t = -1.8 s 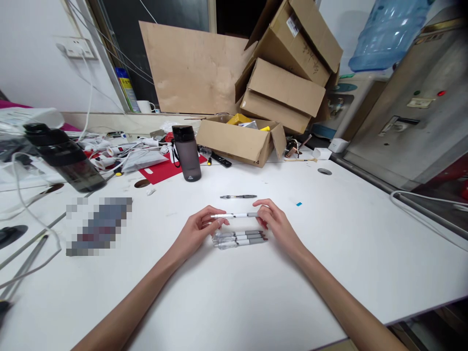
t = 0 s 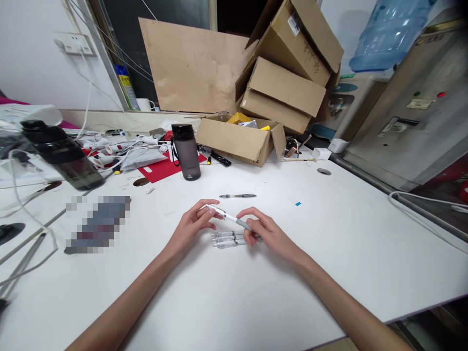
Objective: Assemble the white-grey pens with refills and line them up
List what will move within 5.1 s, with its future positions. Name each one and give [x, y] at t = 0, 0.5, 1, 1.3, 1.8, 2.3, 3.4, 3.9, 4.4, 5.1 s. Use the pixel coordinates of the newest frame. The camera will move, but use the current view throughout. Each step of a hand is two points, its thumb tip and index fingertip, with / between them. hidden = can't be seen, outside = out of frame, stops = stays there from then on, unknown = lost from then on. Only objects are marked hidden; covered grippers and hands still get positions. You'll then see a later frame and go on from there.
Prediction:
white pen with grey grip: [233, 219] [205, 227] [246, 204] [261, 204] [268, 202] [263, 201] [261, 201] [242, 199] [226, 220] [232, 213]
left hand: [216, 209]/[220, 204] [214, 206]/[213, 211] [209, 203]/[214, 209] [208, 205]/[212, 210] [208, 205]/[213, 211] [210, 207]/[214, 213] [210, 208]/[215, 214] [213, 210]/[217, 210] [224, 219]/[226, 219] [217, 215]/[217, 219]
right hand: [247, 218]/[239, 222] [219, 197]/[215, 202] [259, 175]/[254, 181] [272, 176]/[274, 184] [284, 180]/[287, 182] [279, 177]/[277, 181] [277, 179]/[276, 178] [241, 193]/[236, 192] [226, 215]/[219, 216] [245, 209]/[241, 212]

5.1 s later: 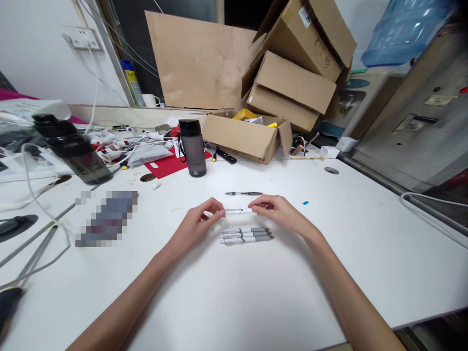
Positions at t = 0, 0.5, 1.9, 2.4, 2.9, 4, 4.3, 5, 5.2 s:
white pen with grey grip: [240, 211] [242, 226] stops
clear-barrel grey pen: [244, 193] [244, 193] [229, 202] [229, 211] [231, 214] [229, 217] stops
grey pen grip section: [255, 193] [255, 193] [243, 203] [243, 211] [240, 214] [237, 216] [237, 213] [240, 215] [241, 216]
left hand: [225, 211]/[225, 216] [225, 224]/[224, 227] [218, 208]/[220, 200] [225, 214]/[227, 209] [225, 216]/[230, 217] [224, 215]/[214, 230] stops
right hand: [254, 207]/[249, 210] [251, 224]/[249, 227] [245, 204]/[243, 208] [254, 214]/[247, 222] [257, 221]/[245, 224] [244, 213]/[241, 222] [240, 214]/[237, 218] [235, 218]/[235, 221] [236, 219]/[233, 219]

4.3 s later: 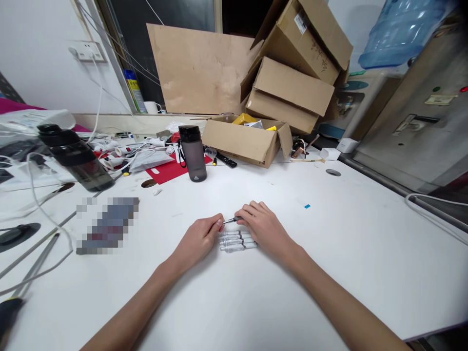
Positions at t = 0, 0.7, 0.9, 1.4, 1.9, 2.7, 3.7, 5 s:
clear-barrel grey pen: [228, 221] [227, 224] [228, 223] [227, 223] [227, 222] [224, 219] [220, 217] [219, 215]
grey pen grip section: [238, 218] [241, 221] [241, 221] [241, 220] [244, 219] [249, 209] [262, 198] [266, 199]
thin black ink refill: hidden hidden hidden hidden hidden [232, 216] [234, 212] [247, 191]
left hand: [222, 221]/[218, 236] [222, 222]/[216, 237] [221, 222]/[216, 237] [222, 221]/[215, 236] [225, 220]/[217, 234] [223, 217]/[216, 231] [218, 216]/[214, 230] [215, 214]/[212, 228]
right hand: [240, 219]/[238, 223] [235, 223]/[235, 226] [236, 224]/[234, 225] [237, 223]/[234, 224] [240, 223]/[237, 222] [245, 215]/[240, 210] [264, 197]/[262, 195] [266, 195]/[262, 194]

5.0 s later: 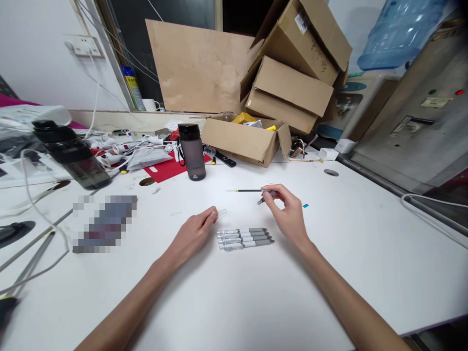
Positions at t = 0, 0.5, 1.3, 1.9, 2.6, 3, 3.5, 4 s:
clear-barrel grey pen: [219, 214] [219, 214] [220, 216] [220, 215] [220, 216] [220, 217] [218, 213] [209, 210]
grey pen grip section: [265, 198] [267, 200] [266, 202] [277, 207] [286, 210] [285, 210] [267, 206] [267, 207]
thin black ink refill: [246, 190] [247, 191] [247, 189] [256, 188] [262, 194] [260, 200] [247, 192] [243, 201]
left hand: [215, 213]/[211, 227] [216, 214]/[211, 228] [217, 215]/[210, 229] [217, 215]/[211, 229] [218, 216]/[210, 230] [218, 216]/[211, 230] [216, 212]/[219, 224] [216, 208]/[221, 211]
right hand: [266, 194]/[262, 192] [268, 194]/[264, 192] [268, 193]/[264, 195] [280, 185]/[272, 203] [288, 183]/[282, 210] [283, 185]/[286, 207] [264, 196]/[263, 198] [263, 199]/[261, 200]

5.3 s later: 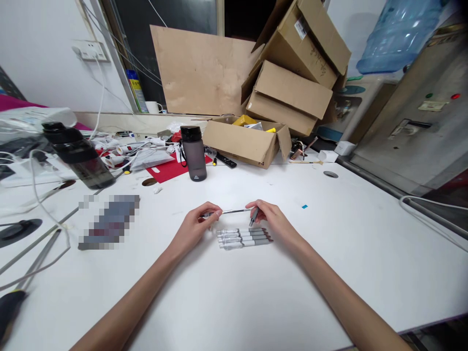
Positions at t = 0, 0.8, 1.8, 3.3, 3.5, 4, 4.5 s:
clear-barrel grey pen: [212, 214] [210, 210] [226, 216] [232, 220] [236, 214] [237, 209] [232, 211]
grey pen grip section: [254, 215] [258, 199] [248, 212] [246, 218] [249, 215] [248, 211] [244, 212]
left hand: [222, 211]/[222, 216] [219, 207]/[218, 212] [225, 214]/[225, 222] [226, 218]/[225, 225] [233, 212]/[231, 217] [235, 210]/[233, 212] [230, 211]/[230, 212]
right hand: [258, 200]/[247, 210] [260, 197]/[257, 197] [244, 214]/[242, 212] [246, 215]/[241, 216] [253, 205]/[245, 213] [250, 207]/[254, 223] [247, 204]/[255, 225]

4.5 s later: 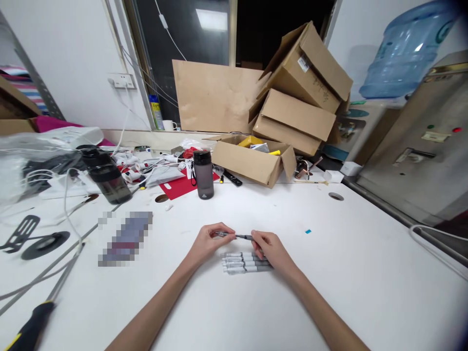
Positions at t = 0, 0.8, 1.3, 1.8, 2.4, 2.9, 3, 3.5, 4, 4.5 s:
clear-barrel grey pen: [237, 236] [223, 237] [265, 221] [270, 224] [271, 218] [272, 226] [275, 225] [272, 225] [272, 227] [253, 230]
grey pen grip section: [249, 238] [215, 256] [257, 233] [260, 231] [261, 227] [262, 234] [264, 235] [262, 234] [261, 235] [247, 228]
left hand: [235, 235]/[235, 236] [231, 229]/[224, 248] [218, 218]/[221, 237] [219, 220]/[221, 239] [220, 221]/[222, 241] [223, 223]/[224, 243] [224, 223]/[225, 243] [225, 223]/[225, 243] [225, 223]/[226, 242] [238, 232]/[239, 224]
right hand: [252, 230]/[259, 251] [228, 219]/[221, 226] [276, 200]/[274, 209] [286, 208]/[289, 218] [284, 201]/[287, 212] [288, 208]/[292, 218] [290, 207]/[293, 218] [290, 209]/[289, 212] [288, 210]/[286, 213] [252, 234]/[247, 229]

